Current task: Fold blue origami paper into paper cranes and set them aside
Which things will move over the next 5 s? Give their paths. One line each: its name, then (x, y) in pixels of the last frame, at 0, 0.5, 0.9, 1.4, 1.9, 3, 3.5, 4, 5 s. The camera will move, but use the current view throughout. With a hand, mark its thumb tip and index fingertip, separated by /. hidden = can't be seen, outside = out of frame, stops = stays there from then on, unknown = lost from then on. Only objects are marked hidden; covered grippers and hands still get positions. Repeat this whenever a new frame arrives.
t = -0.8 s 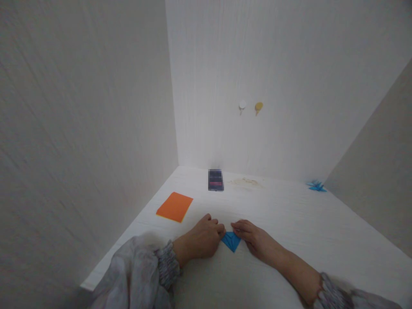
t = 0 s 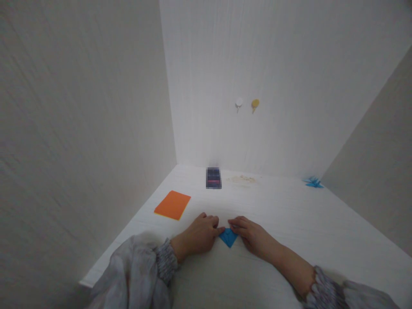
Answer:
folded blue origami paper: (229, 237) (229, 238) (229, 226) (227, 219) (227, 223) (227, 220) stops
left hand: (221, 235)/(226, 231) (223, 233)/(222, 233) (230, 230)/(227, 224) (224, 217)/(219, 203) (224, 216)/(220, 206) (225, 220)/(220, 208) (224, 220)/(222, 211) (226, 220)/(222, 209) (225, 221)/(224, 212)
right hand: (238, 231)/(227, 231) (234, 234)/(230, 232) (235, 219)/(234, 224) (233, 221)/(234, 216) (232, 223)/(235, 213) (232, 220)/(234, 223) (232, 218)/(235, 223) (234, 218)/(235, 212) (232, 222)/(234, 218)

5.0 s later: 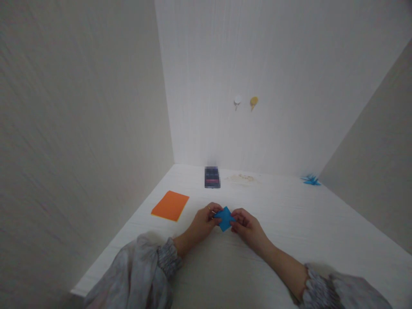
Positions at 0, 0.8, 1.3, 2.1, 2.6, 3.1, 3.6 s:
left hand: (223, 220)/(222, 211) (223, 221)/(221, 210) (222, 220)/(223, 212) (224, 226)/(224, 222) (219, 225)/(225, 222) (220, 229)/(223, 227) (223, 222)/(223, 205)
right hand: (230, 222)/(232, 217) (233, 223)/(230, 216) (230, 230)/(224, 227) (231, 227)/(227, 227) (233, 226)/(229, 227) (232, 229)/(224, 227) (233, 227)/(224, 222)

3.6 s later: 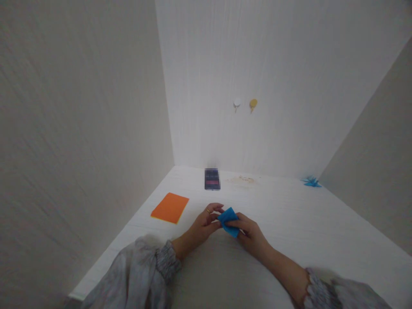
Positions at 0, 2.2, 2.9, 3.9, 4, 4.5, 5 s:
left hand: (223, 225)/(222, 207) (226, 228)/(222, 226) stops
right hand: (233, 230)/(224, 225) (229, 237)/(226, 238) (231, 237)/(227, 231) stops

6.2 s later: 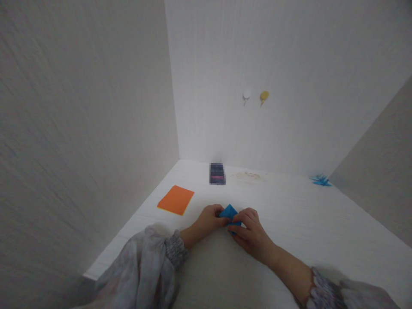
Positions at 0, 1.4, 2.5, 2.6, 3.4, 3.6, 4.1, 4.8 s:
left hand: (230, 221)/(227, 218) (230, 214)/(225, 214) (224, 222)/(227, 220) (225, 226)/(229, 220) (226, 228)/(228, 229) (224, 237)/(229, 233) (225, 242)/(231, 236) (222, 242)/(231, 237)
right hand: (233, 230)/(229, 229) (233, 237)/(227, 236) (232, 239)/(226, 241) (232, 240)/(227, 242) (233, 239)/(228, 241) (234, 244)/(228, 241) (239, 251)/(232, 247) (242, 254)/(242, 256)

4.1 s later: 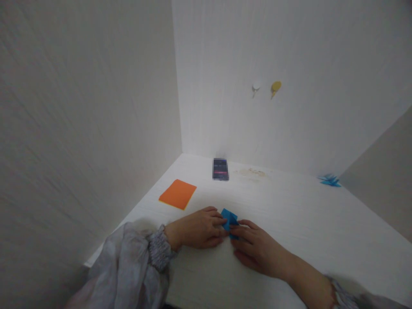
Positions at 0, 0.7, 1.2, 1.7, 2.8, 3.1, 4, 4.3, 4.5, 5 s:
left hand: (223, 242)/(230, 236) (220, 242)/(230, 236) (221, 236)/(230, 233) (222, 227)/(227, 225) (222, 230)/(229, 227) (223, 229)/(230, 227) (227, 240)/(235, 233) (226, 240)/(235, 233) (227, 241)/(235, 233) (223, 244)/(234, 242)
right hand: (238, 252)/(231, 247) (241, 256)/(240, 258) (237, 258)/(232, 252) (236, 259)/(234, 256) (236, 246)/(227, 244) (244, 225)/(235, 221) (240, 228)/(228, 221) (239, 227)/(229, 219) (240, 227)/(230, 221) (240, 234)/(231, 230)

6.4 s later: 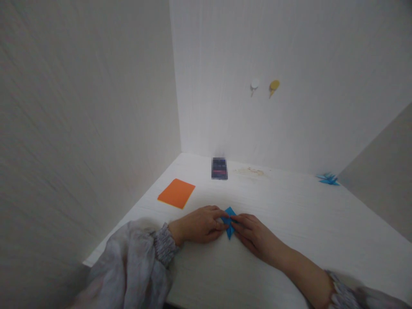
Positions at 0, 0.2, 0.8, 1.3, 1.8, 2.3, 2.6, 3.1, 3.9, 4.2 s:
left hand: (222, 233)/(231, 230) (222, 233)/(230, 230) (221, 236)/(231, 232) (222, 235)/(231, 231) (222, 236)/(231, 231) (223, 235)/(230, 232) (224, 234)/(232, 232) (228, 230)/(226, 232) (227, 221)/(227, 222) (227, 231)/(228, 224)

